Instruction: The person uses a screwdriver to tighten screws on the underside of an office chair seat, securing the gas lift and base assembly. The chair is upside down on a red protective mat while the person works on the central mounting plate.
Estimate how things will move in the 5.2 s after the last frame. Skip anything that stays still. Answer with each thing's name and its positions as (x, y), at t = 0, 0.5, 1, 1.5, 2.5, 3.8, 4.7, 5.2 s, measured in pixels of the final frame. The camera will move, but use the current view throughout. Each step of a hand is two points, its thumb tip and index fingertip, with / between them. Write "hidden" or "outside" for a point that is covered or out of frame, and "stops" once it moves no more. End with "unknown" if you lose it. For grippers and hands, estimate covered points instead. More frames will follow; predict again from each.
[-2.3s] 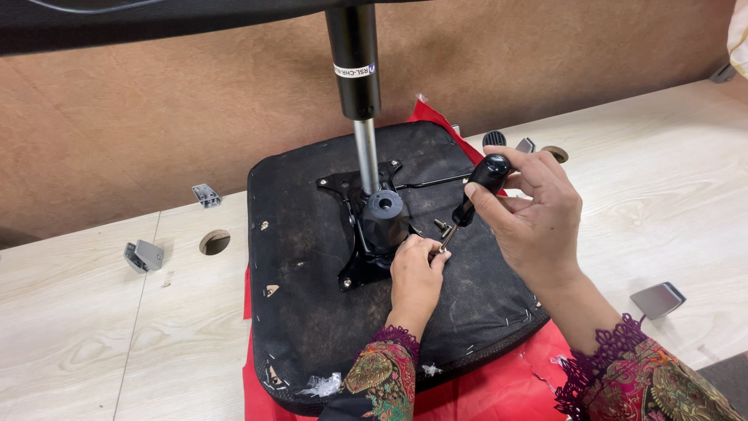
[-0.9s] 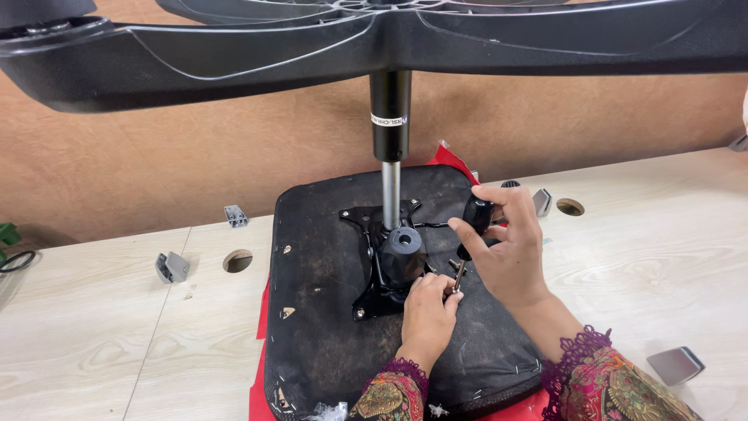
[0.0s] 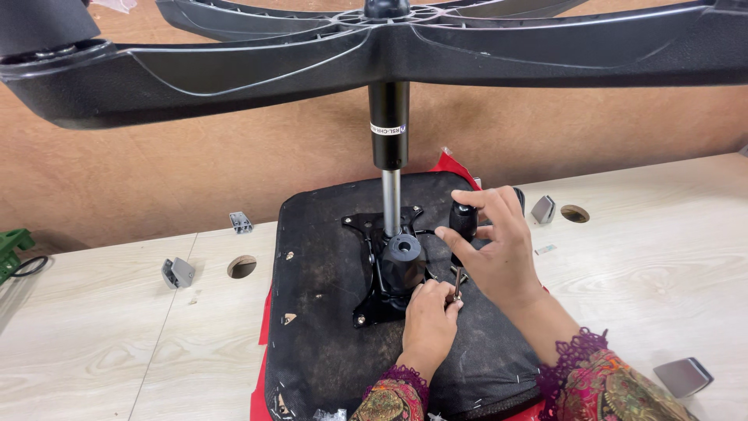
black-handled screwdriver: (462, 239) (480, 237) (475, 234) (473, 234) (469, 235) (473, 238) (465, 237) (474, 239)
right hand: (442, 233)/(456, 197) (466, 222)/(487, 194) (475, 221)/(479, 186) (460, 220)/(474, 186) (472, 215)/(470, 188) (455, 221)/(478, 197) (461, 224)/(460, 194) (453, 217)/(477, 197)

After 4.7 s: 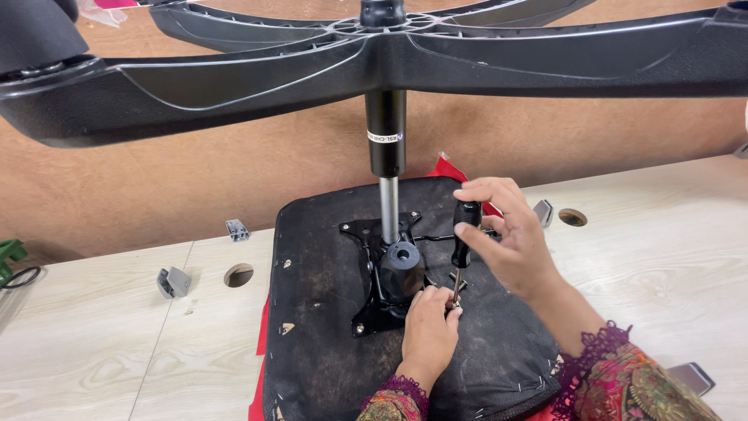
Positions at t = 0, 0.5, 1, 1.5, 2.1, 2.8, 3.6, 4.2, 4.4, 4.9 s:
right hand: (459, 229)/(458, 199) (451, 222)/(474, 201) (460, 220)/(464, 202) (467, 216)/(452, 199) (451, 233)/(451, 214) (469, 216)/(463, 203) (461, 225)/(452, 202) (452, 233)/(462, 209) (462, 229)/(456, 206) (447, 230)/(466, 210)

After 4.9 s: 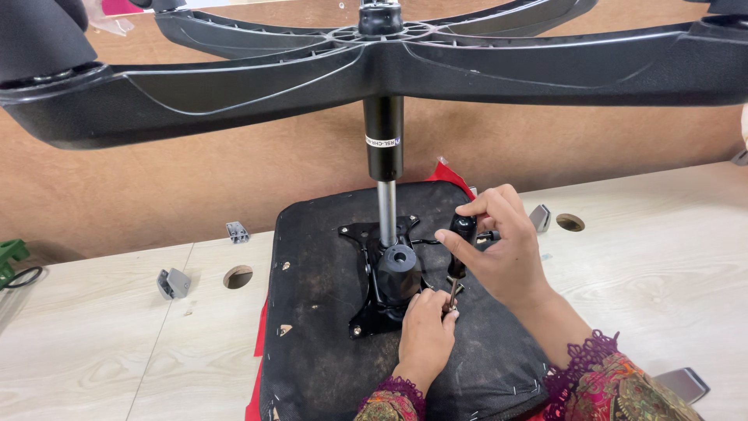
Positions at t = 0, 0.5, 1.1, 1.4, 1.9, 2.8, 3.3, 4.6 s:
right hand: (443, 233)/(462, 215) (449, 230)/(463, 219) (445, 235)/(447, 211) (434, 238)/(452, 216) (447, 231)/(460, 210) (438, 233)/(455, 210) (453, 222)/(451, 205) (454, 223)/(443, 207)

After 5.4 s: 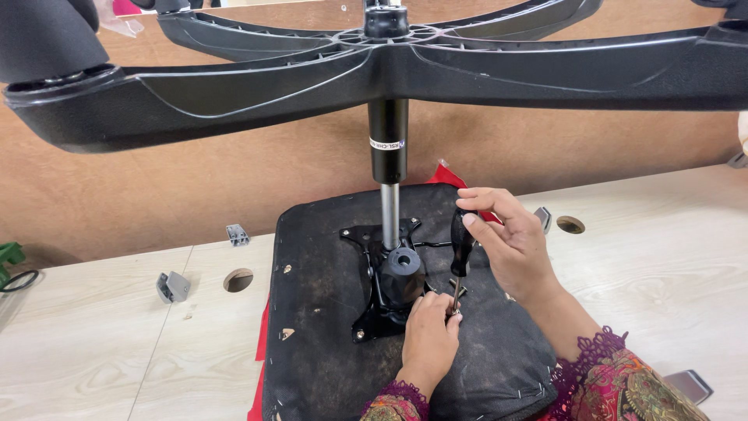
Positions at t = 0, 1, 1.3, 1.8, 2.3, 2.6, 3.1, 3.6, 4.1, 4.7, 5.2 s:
right hand: (470, 219)/(461, 206) (466, 213)/(456, 202) (454, 217)/(468, 210) (451, 224)/(441, 215) (440, 225)/(461, 219) (461, 215)/(454, 210) (447, 224)/(458, 215) (452, 226)/(453, 212) (461, 224)/(453, 209) (440, 230)/(451, 216) (441, 233)/(447, 215)

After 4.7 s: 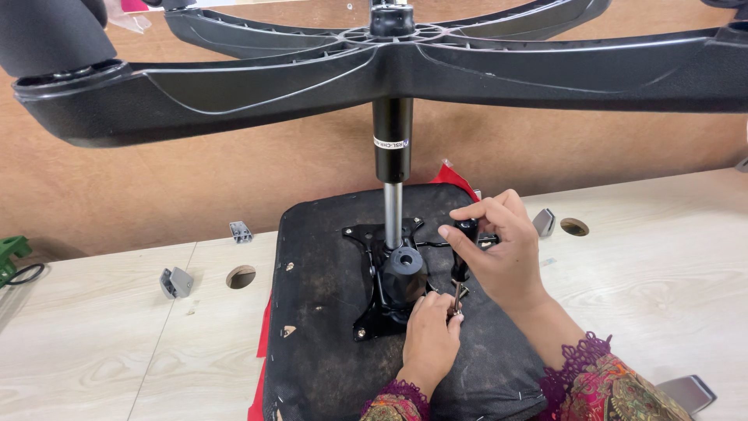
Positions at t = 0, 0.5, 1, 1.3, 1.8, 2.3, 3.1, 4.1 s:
right hand: (444, 230)/(455, 216) (445, 233)/(451, 215) (457, 223)/(446, 213) (451, 224)/(468, 217) (474, 217)/(457, 204) (443, 231)/(453, 219) (450, 224)/(469, 210) (447, 234)/(449, 214)

